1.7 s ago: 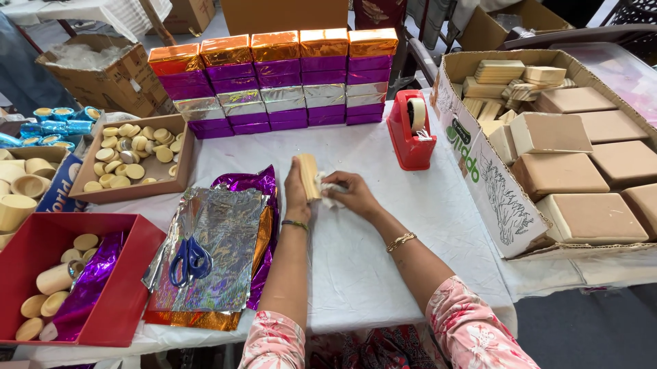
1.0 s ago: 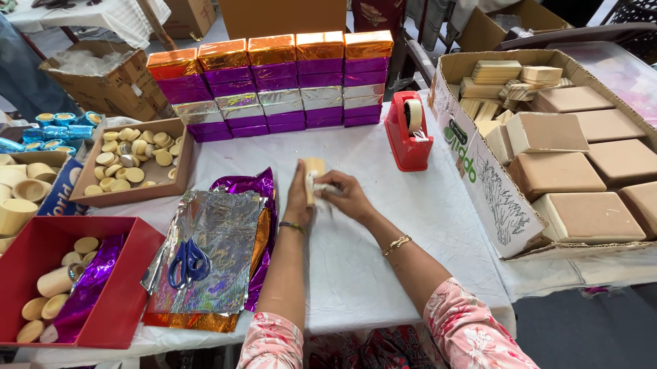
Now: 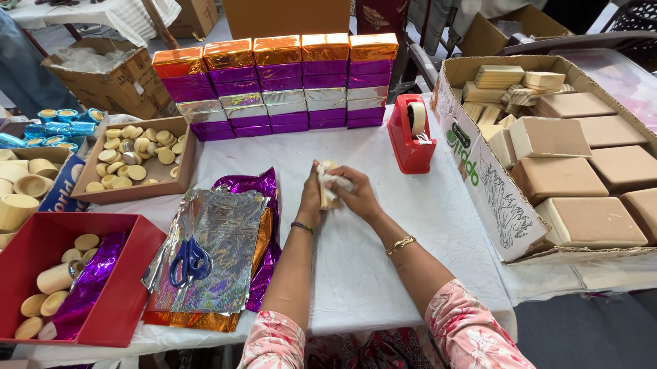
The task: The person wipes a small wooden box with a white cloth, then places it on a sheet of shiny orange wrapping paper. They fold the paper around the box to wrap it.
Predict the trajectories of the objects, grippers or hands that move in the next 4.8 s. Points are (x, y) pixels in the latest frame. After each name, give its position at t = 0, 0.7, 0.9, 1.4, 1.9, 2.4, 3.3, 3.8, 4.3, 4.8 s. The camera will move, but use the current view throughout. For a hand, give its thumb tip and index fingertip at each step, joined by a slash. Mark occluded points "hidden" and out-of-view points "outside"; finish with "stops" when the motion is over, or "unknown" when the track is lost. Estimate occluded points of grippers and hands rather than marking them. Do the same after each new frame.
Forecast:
small wooden box with swivel lid: (326, 186) (311, 178) (334, 186) (328, 187) (322, 182) (309, 176) (330, 186) (333, 190) (317, 182) (318, 183)
white cloth: (331, 181) (326, 185) (349, 169) (337, 171) (331, 181) (331, 188) (342, 173) (338, 174) (328, 188) (326, 193)
left hand: (316, 163)/(334, 168) (295, 158)/(312, 160) (330, 164)/(338, 166) (316, 161)/(330, 163) (307, 160)/(326, 167) (288, 159)/(307, 158) (318, 162)/(335, 167) (320, 167)/(334, 169) (301, 163)/(319, 167) (305, 164)/(319, 167)
right hand: (327, 185)/(327, 176) (321, 190)/(322, 182) (341, 168)/(344, 164) (331, 175)/(333, 168) (326, 186)/(327, 179) (327, 191)/(327, 186) (334, 176)/(336, 170) (331, 178)/(332, 171) (322, 188)/(322, 182) (322, 189)/(321, 184)

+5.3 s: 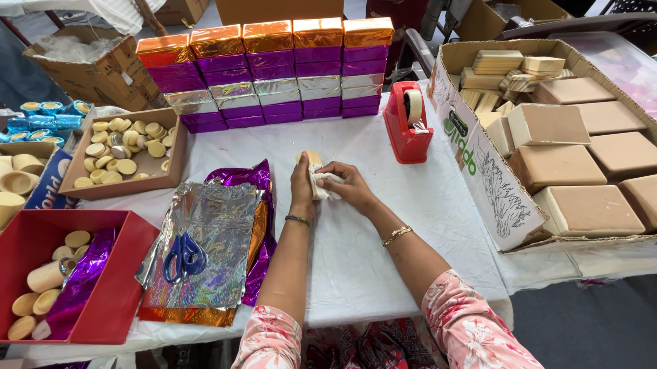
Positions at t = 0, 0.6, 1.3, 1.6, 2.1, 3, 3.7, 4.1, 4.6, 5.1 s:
small wooden box with swivel lid: (313, 173) (317, 172) (315, 172) (330, 178) (316, 172) (319, 172) (305, 168) (321, 167) (331, 170) (332, 176)
white cloth: (324, 183) (331, 171) (331, 179) (339, 165) (323, 181) (334, 172) (320, 179) (340, 164) (345, 155) (347, 150)
left hand: (302, 154)/(315, 157) (309, 154)/(325, 154) (305, 154)/(325, 156) (313, 154)/(334, 160) (295, 153)/(319, 155) (308, 151)/(327, 155) (285, 152)/(307, 150) (313, 150)/(325, 143) (318, 154)/(324, 145) (327, 155)/(335, 149)
right hand: (318, 183)/(316, 176) (326, 172)/(328, 166) (326, 181)/(327, 173) (331, 168)/(334, 163) (316, 183)/(318, 176) (329, 170)/(331, 166) (316, 180)/(321, 176) (337, 162)/(342, 158) (340, 156)/(342, 151) (344, 156)/(343, 147)

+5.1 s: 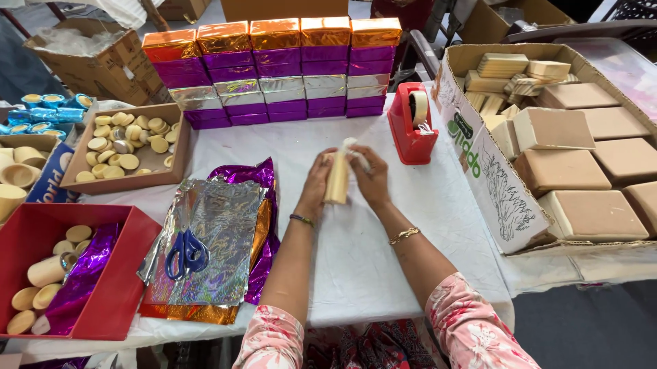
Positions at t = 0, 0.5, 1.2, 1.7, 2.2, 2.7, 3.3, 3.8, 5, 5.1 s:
small wooden box with swivel lid: (337, 177) (335, 178) (323, 174) (327, 172) (347, 170) (353, 170) (337, 184) stops
white cloth: (354, 153) (358, 155) (334, 171) (420, 143) (412, 157) stops
left hand: (332, 156)/(341, 151) (342, 159)/(343, 160) (304, 151)/(316, 154) (309, 151)/(309, 147) (358, 170)/(348, 169) (366, 173)/(337, 148) (323, 192)/(325, 160) (331, 196)/(327, 168) (261, 91)/(235, 65) (215, 97)/(194, 78)
right hand: (350, 158)/(349, 149) (352, 154)/(353, 149) (328, 180)/(326, 170) (407, 150)/(410, 132) (349, 184)/(347, 155) (350, 176)/(348, 152) (344, 191)/(340, 169) (369, 211)/(356, 188) (383, 151)/(375, 157) (379, 154)/(375, 158)

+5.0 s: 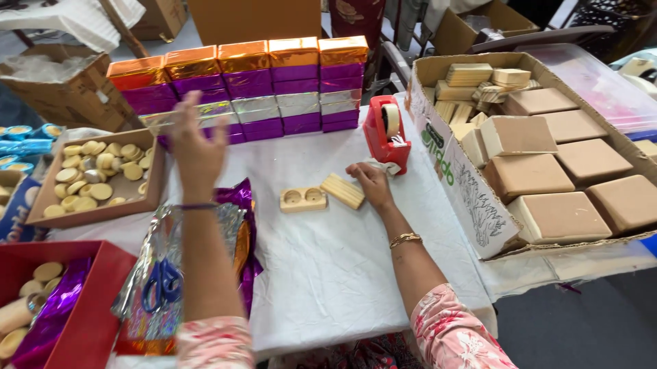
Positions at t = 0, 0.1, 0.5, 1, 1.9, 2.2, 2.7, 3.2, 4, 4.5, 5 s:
small round wooden cup: hidden hidden hidden hidden (267, 190) (279, 204) (273, 180) (292, 184) (298, 190) (300, 193) (304, 194)
left hand: (225, 116)/(195, 92) (180, 123)/(158, 106) (137, 176)/(119, 161) (136, 166)/(137, 163) (264, 164)/(267, 161) (273, 204)/(264, 188) (275, 185)/(263, 173) (307, 190)/(294, 182) (309, 193)/(295, 190) (304, 194)/(293, 191) (305, 197)/(290, 195)

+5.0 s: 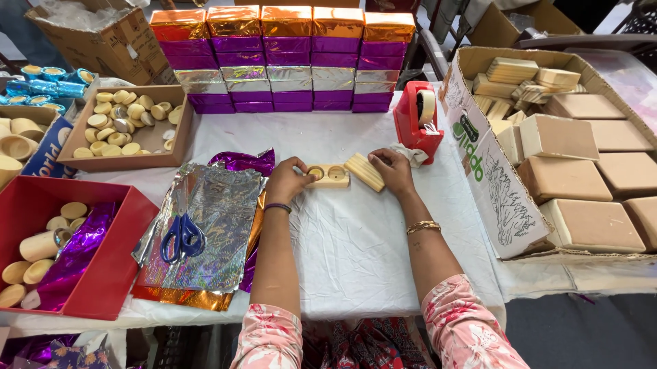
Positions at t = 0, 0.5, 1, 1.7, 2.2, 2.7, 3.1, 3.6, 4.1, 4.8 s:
small wooden box with swivel lid: (328, 176) (328, 176) (328, 176) (336, 184) (337, 175) (340, 180) stops
white cloth: (411, 155) (411, 155) (411, 155) (411, 155) (411, 155) (411, 155) (408, 159) (418, 159) (462, 176) (462, 176)
small round wooden cup: hidden (325, 165) (337, 174) (341, 181) hidden hidden hidden hidden hidden hidden
left hand: (318, 179)/(303, 175) (331, 168)/(320, 149) (342, 179)/(321, 147) (325, 197)/(315, 173) (342, 197)/(326, 172) (333, 193)/(329, 168) (332, 196)/(329, 170) (311, 158)/(295, 141) (247, 196)/(227, 189) (234, 186)/(231, 187)
right hand: (369, 156)/(370, 157) (369, 158)/(369, 158) (370, 158)/(371, 160) (369, 178)/(377, 179) (347, 184)/(369, 184) (349, 194)/(351, 168) (387, 174)/(391, 169) (435, 157)/(433, 157) (432, 145)/(453, 126) (418, 142)/(442, 125)

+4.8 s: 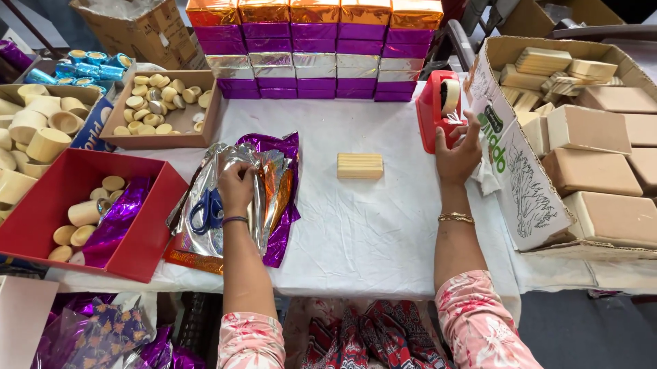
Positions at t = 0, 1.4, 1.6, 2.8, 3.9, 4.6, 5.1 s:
small wooden box with swivel lid: (360, 166) (360, 166) (360, 166) (360, 166) (396, 163) (382, 149) (369, 162)
silver foil wrapping sheet: (226, 200) (232, 198) (231, 198) (249, 192) (347, 167) (369, 174) (367, 170)
blue-handled scissors: (207, 205) (207, 205) (207, 205) (203, 199) (220, 215) stops
left hand: (255, 168)/(252, 168) (256, 167)/(251, 164) (252, 167)/(244, 154) (211, 191)/(193, 185) (351, 165)/(346, 146) (349, 141)/(345, 126) (363, 176)/(359, 144)
right hand: (439, 130)/(465, 112) (264, 176)/(269, 158) (262, 177)/(265, 154) (274, 163)/(277, 166) (396, 182)/(398, 153) (389, 165)/(398, 135) (379, 178)/(381, 149)

